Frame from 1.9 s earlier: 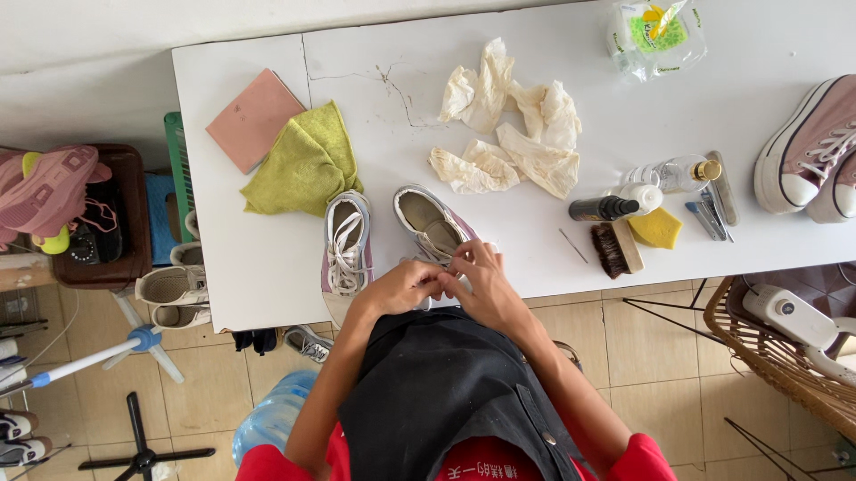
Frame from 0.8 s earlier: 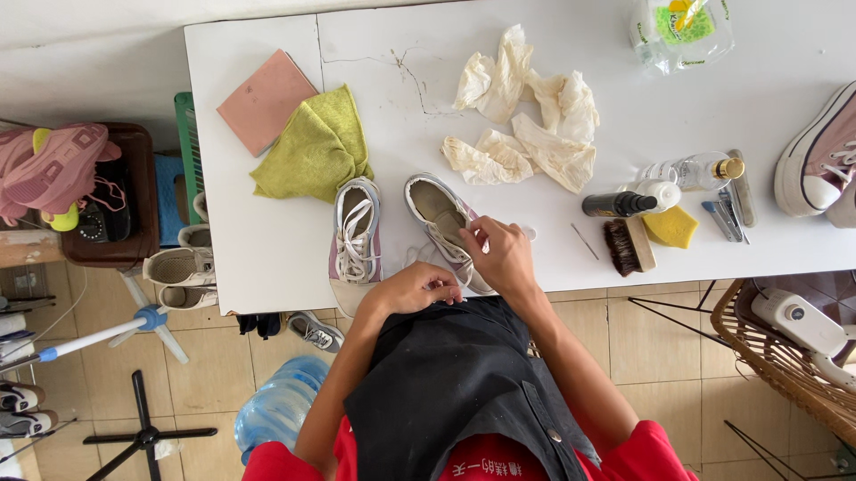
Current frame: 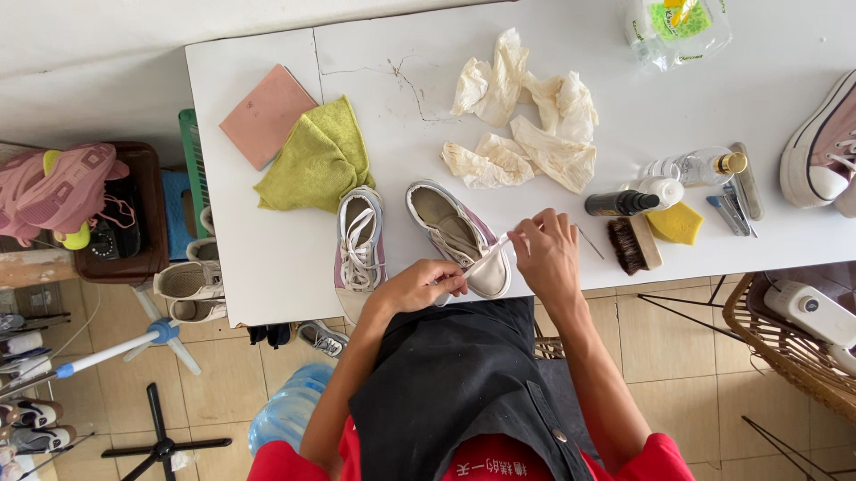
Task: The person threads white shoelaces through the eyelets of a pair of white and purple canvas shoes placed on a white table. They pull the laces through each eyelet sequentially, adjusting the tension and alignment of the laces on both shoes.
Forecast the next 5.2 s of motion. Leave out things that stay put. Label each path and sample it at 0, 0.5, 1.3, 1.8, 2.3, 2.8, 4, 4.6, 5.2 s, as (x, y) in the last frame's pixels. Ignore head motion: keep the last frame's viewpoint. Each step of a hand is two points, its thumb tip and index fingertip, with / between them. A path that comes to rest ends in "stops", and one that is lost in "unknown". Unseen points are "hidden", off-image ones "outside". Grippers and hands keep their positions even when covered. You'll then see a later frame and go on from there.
white shoelace: (481, 259) (468, 264) (472, 266) (462, 263) (479, 249) (509, 237) (493, 246) (502, 238) (499, 237)
left hand: (466, 280)/(465, 291) (469, 280)/(467, 291) (464, 275)/(463, 289) (457, 267)/(455, 280) (449, 272)/(454, 274) (456, 263)/(458, 282) (455, 289)/(450, 280) (458, 275)/(459, 276) (457, 282)/(454, 282)
right hand: (511, 233)/(520, 239) (456, 272)/(470, 272) (480, 254)/(490, 255) (466, 265)/(475, 267) (511, 227)/(520, 236) (452, 276)/(451, 261) (456, 285)/(461, 284) (463, 280)/(466, 276) (460, 288)/(461, 280)

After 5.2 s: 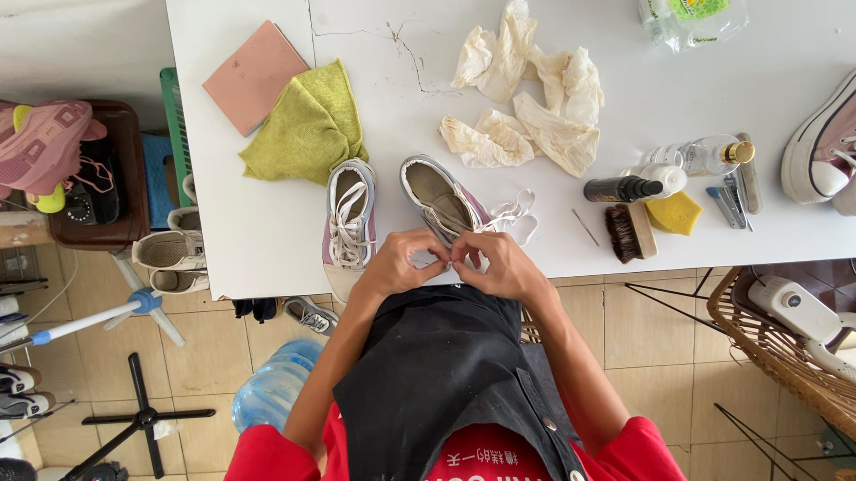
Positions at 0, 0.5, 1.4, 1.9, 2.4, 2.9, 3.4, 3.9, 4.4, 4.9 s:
white shoelace: (498, 218) (501, 218) (499, 215) (467, 240) (475, 235) (466, 243) (463, 246) (473, 236) (501, 222) (509, 221)
left hand: (451, 263)/(449, 262) (445, 264)/(445, 263) (444, 262)/(445, 260) (442, 264)/(444, 262) (439, 267)/(439, 262) (441, 269)/(439, 265) (414, 256)/(423, 246) (428, 254)/(418, 257) (437, 258)/(435, 249) (456, 260)/(443, 268)
right hand: (454, 268)/(456, 260) (465, 259)/(464, 250) (456, 255)/(449, 238) (484, 233)/(482, 229) (499, 215)/(504, 208) (464, 257)/(451, 241) (472, 258)/(474, 232) (526, 218)/(527, 213) (462, 252)/(457, 250) (437, 269)/(437, 238)

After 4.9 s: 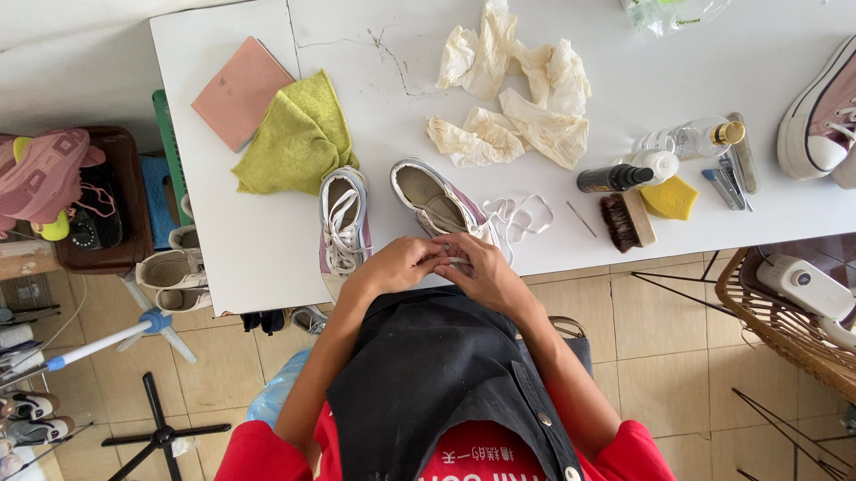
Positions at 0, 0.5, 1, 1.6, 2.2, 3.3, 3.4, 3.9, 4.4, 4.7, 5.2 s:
left hand: (451, 261)/(439, 270) (444, 249)/(437, 268) (442, 245)/(434, 269) (443, 246)/(450, 234) (445, 254)/(447, 242) (459, 254)/(451, 251) (458, 255)/(452, 248) (454, 253)/(448, 251) (454, 240)/(449, 240) (451, 256)/(445, 246) (450, 252)/(449, 243)
right hand: (430, 272)/(430, 241) (445, 257)/(442, 250) (445, 257)/(442, 254) (458, 252)/(463, 253) (460, 247)/(463, 253) (456, 254)/(459, 255) (458, 254)/(459, 254) (457, 254)/(457, 254) (460, 254)/(464, 254) (457, 253)/(462, 254) (453, 249)/(456, 251)

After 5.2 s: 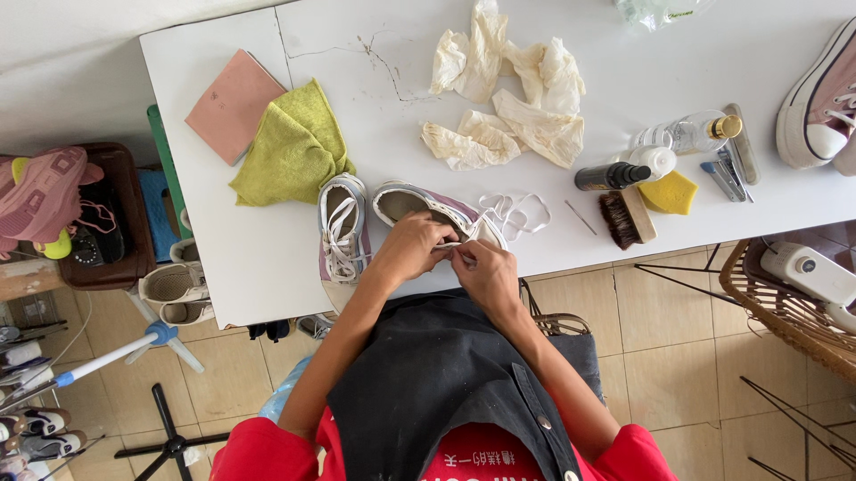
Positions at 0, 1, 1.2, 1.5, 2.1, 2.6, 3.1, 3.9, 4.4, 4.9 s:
white and purple canvas shoe: (441, 218) (431, 226) (426, 224) (424, 225) (418, 226) (418, 226) (418, 226) (425, 227) stops
white shoelace: (499, 215) (431, 241) (414, 249) (406, 246) (434, 243) (436, 245) (439, 246) (374, 238) (443, 241) (431, 242)
left hand: (449, 256)/(448, 246) (387, 243)/(392, 239) (393, 255)/(394, 250) (391, 252)/(383, 243) (405, 243)/(394, 230) (411, 248)/(402, 232) (413, 245)/(408, 235) (255, 241)/(251, 236) (442, 241)/(436, 229) (407, 239)/(410, 240)
right hand: (452, 252)/(455, 254) (442, 260)/(450, 238) (435, 237)/(435, 226) (427, 232)/(430, 231) (406, 244)/(404, 242) (412, 245)/(408, 243) (413, 248)/(422, 243) (449, 269)/(454, 220) (457, 271)/(462, 221) (454, 270)/(460, 228)

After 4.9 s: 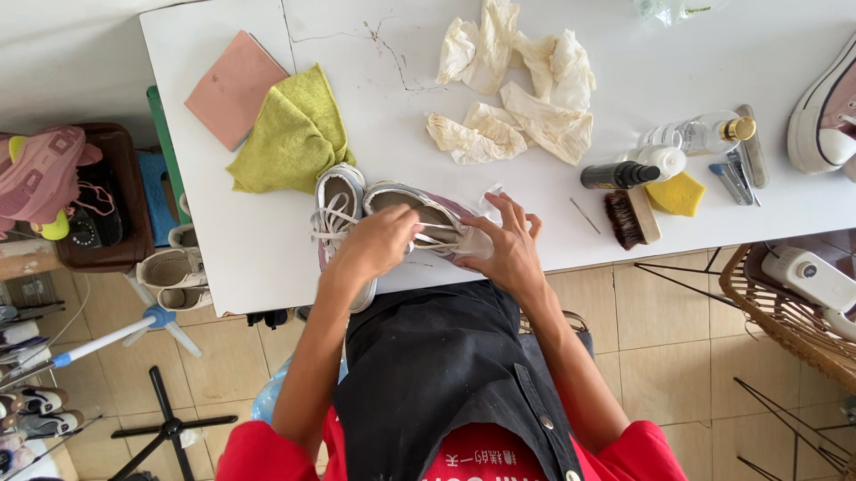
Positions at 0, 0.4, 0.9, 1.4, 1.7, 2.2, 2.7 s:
white shoelace: (435, 237) (396, 231) (457, 238) (454, 238) stops
left hand: (411, 232)/(414, 234) (277, 232)/(284, 235) (451, 238)/(441, 229) (446, 233)/(445, 233) (428, 224)/(432, 230) (441, 229)/(439, 231) (447, 231)/(445, 231)
right hand: (457, 265)/(464, 223) (455, 269)/(466, 224) (468, 248)/(473, 231) (464, 239)/(464, 229) (462, 239)/(465, 226) (459, 241)/(456, 232) (463, 248)/(468, 245)

